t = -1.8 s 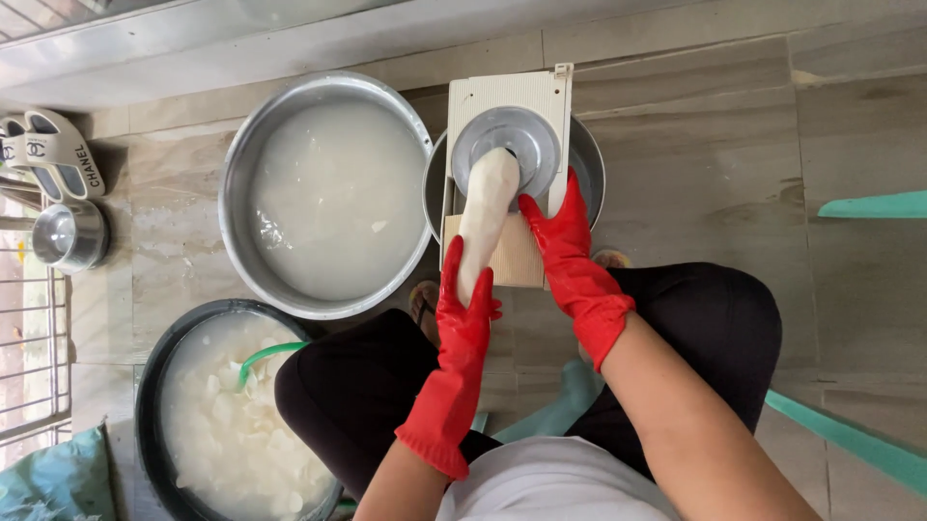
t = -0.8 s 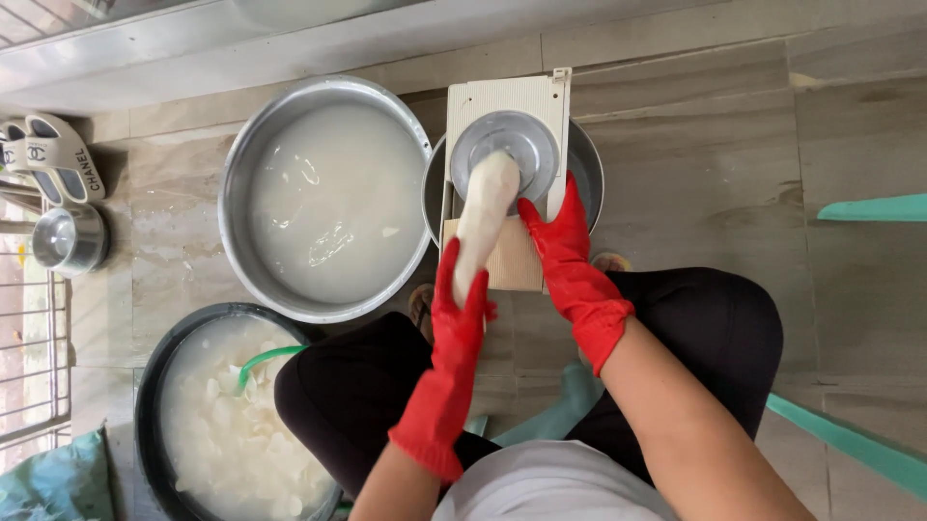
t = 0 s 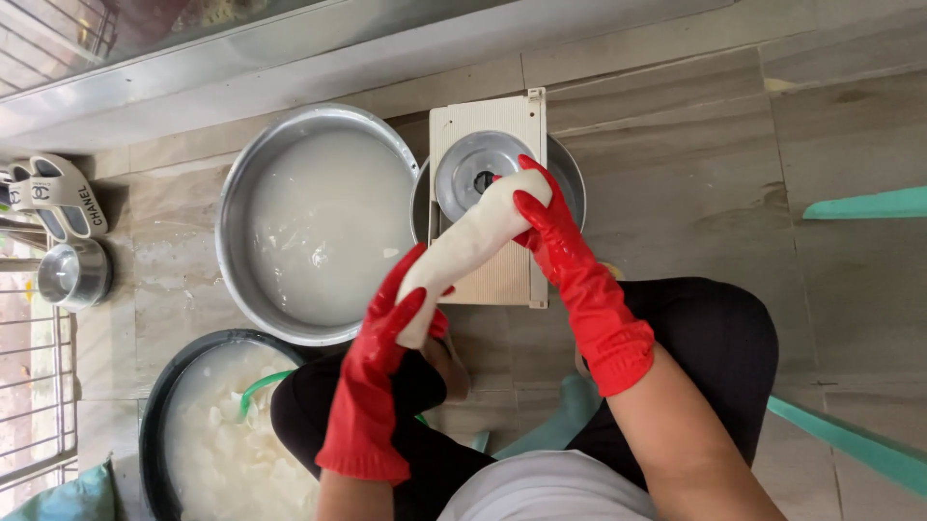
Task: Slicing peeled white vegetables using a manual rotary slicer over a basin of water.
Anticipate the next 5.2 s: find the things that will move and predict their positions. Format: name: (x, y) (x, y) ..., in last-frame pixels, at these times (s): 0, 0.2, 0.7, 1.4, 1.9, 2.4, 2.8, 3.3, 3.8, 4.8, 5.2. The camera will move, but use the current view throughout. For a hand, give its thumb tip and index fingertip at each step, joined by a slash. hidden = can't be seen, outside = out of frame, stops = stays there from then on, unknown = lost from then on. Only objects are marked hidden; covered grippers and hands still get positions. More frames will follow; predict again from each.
peeled white root vegetable: (471, 243) (440, 228) (411, 210) (446, 245) (441, 204) (444, 246) (441, 219) (445, 233) (443, 242) (449, 269) (442, 225)
left hand: (362, 264)/(408, 256) (327, 266)/(378, 263) (443, 212)/(432, 177) (477, 252)/(455, 231) (482, 222)/(469, 208) (482, 234)/(471, 223) (489, 213)/(470, 194) (488, 236)/(463, 219) (493, 228)/(468, 210) (497, 251)/(486, 229) (508, 255)/(492, 232)
right hand: (523, 193)/(524, 162) (519, 198)/(512, 171) (495, 205)/(483, 194) (517, 211)/(524, 185) (503, 209)/(550, 188) stops

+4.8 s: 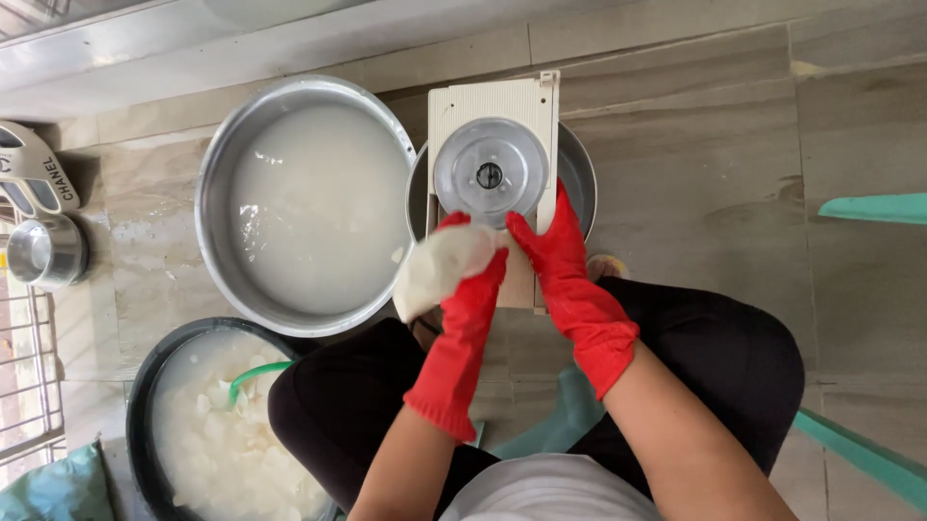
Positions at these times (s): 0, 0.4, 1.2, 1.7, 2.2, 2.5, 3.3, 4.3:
peeled white root vegetable: (445, 263) (438, 213) (440, 217) (436, 213) (437, 201) (447, 278) (437, 209) (438, 209)
left hand: (496, 245)/(485, 220) (507, 248)/(490, 222) (484, 206)/(478, 191) (484, 191)/(482, 195) (483, 218)/(475, 209) (482, 275)/(473, 264) (482, 223)/(466, 211) (502, 219)/(463, 201)

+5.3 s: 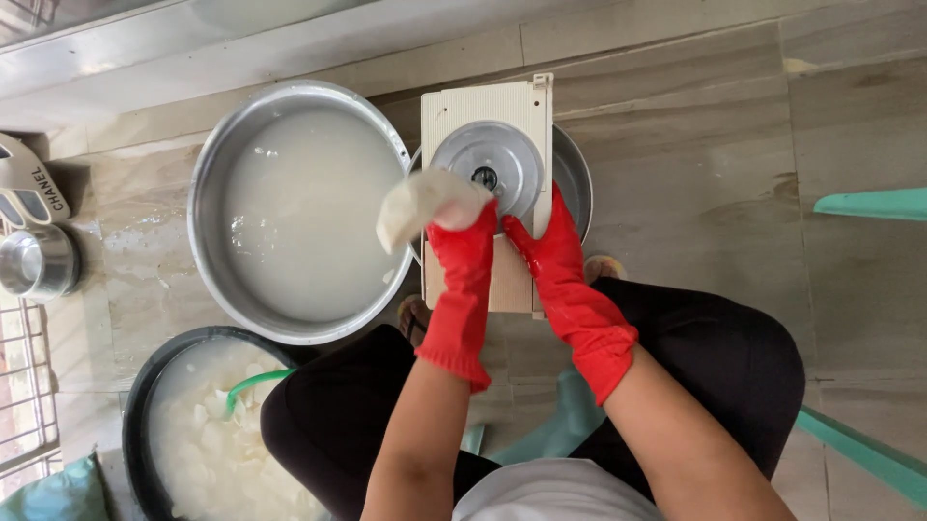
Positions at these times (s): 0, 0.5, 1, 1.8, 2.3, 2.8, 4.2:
peeled white root vegetable: (430, 204) (426, 211) (424, 204) (434, 252) (435, 265) (434, 270) (409, 229)
left hand: (474, 207)/(449, 190) (477, 212)/(456, 193) (479, 216)/(447, 204) (475, 232)/(440, 232) (470, 252)/(436, 249) (474, 259)/(439, 251) (340, 252)/(323, 212)

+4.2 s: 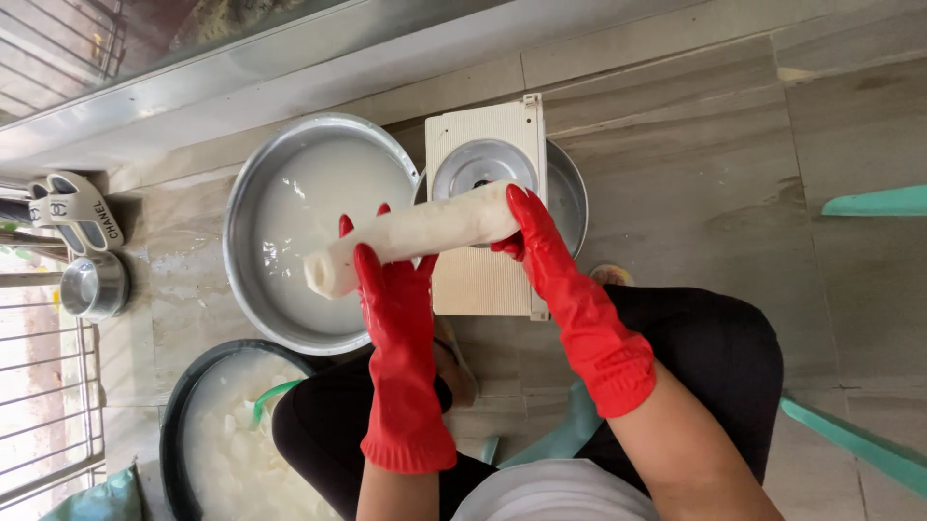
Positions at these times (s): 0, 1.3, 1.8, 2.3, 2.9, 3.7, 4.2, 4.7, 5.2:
peeled white root vegetable: (419, 233) (466, 309) (470, 274) (469, 276) (466, 250) (472, 303) stops
left hand: (355, 252)/(342, 220) (485, 350)/(437, 304) (484, 302)/(446, 268) (481, 303)/(445, 270) (478, 287)/(443, 255) (483, 325)/(449, 293) stops
right hand: (501, 194)/(499, 162) (493, 214)/(543, 184) (499, 216)/(543, 184) (495, 217)/(544, 182) (496, 217)/(546, 183) (498, 217)/(551, 185) stops

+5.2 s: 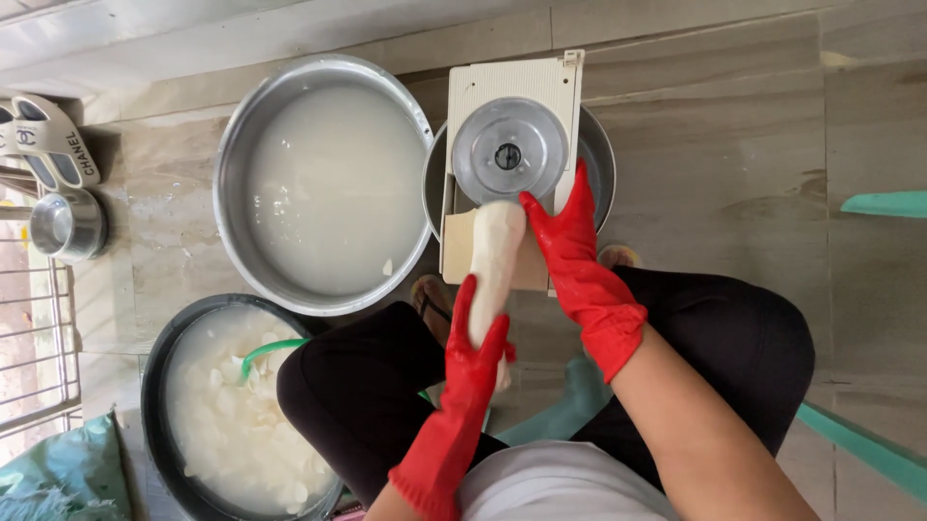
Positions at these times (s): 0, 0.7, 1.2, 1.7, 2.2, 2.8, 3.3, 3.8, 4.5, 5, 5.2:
peeled white root vegetable: (492, 278) (485, 205) (473, 249) (452, 213) (475, 235) (487, 193) (480, 261) (481, 250) (482, 241) (478, 255) (472, 163)
left hand: (504, 307)/(467, 270) (491, 242)/(460, 209) (414, 271)/(470, 281) (495, 223)/(454, 178) (519, 237)/(487, 210) (530, 202)/(484, 172) (528, 259)/(493, 222) (525, 236)/(483, 207) (525, 233)/(489, 206) (519, 238)/(483, 217) (510, 199)/(477, 177)
right hand: (523, 192)/(582, 162) (520, 193)/(580, 161) (535, 174)/(541, 137) (501, 192)/(491, 192) (527, 192)/(585, 160) (524, 178)/(573, 155) (519, 184)/(572, 149) stops

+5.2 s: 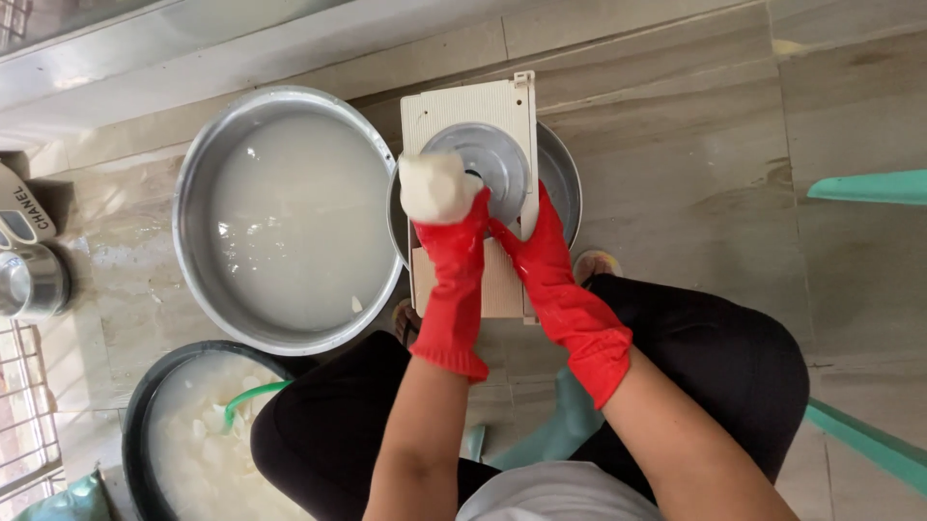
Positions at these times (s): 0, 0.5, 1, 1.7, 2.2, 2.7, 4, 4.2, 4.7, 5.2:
peeled white root vegetable: (437, 188) (456, 211) (462, 217) (457, 188) (461, 174) (454, 168) (466, 278) (467, 219) (461, 246) (459, 254)
left hand: (480, 221)/(445, 202) (493, 222)/(469, 207) (490, 236)/(470, 228) (495, 239)/(464, 218) (509, 238)/(486, 223) (502, 228)/(484, 228) (489, 263)/(484, 249) (494, 224)/(478, 208) (487, 236)/(463, 221) (492, 226)/(459, 206)

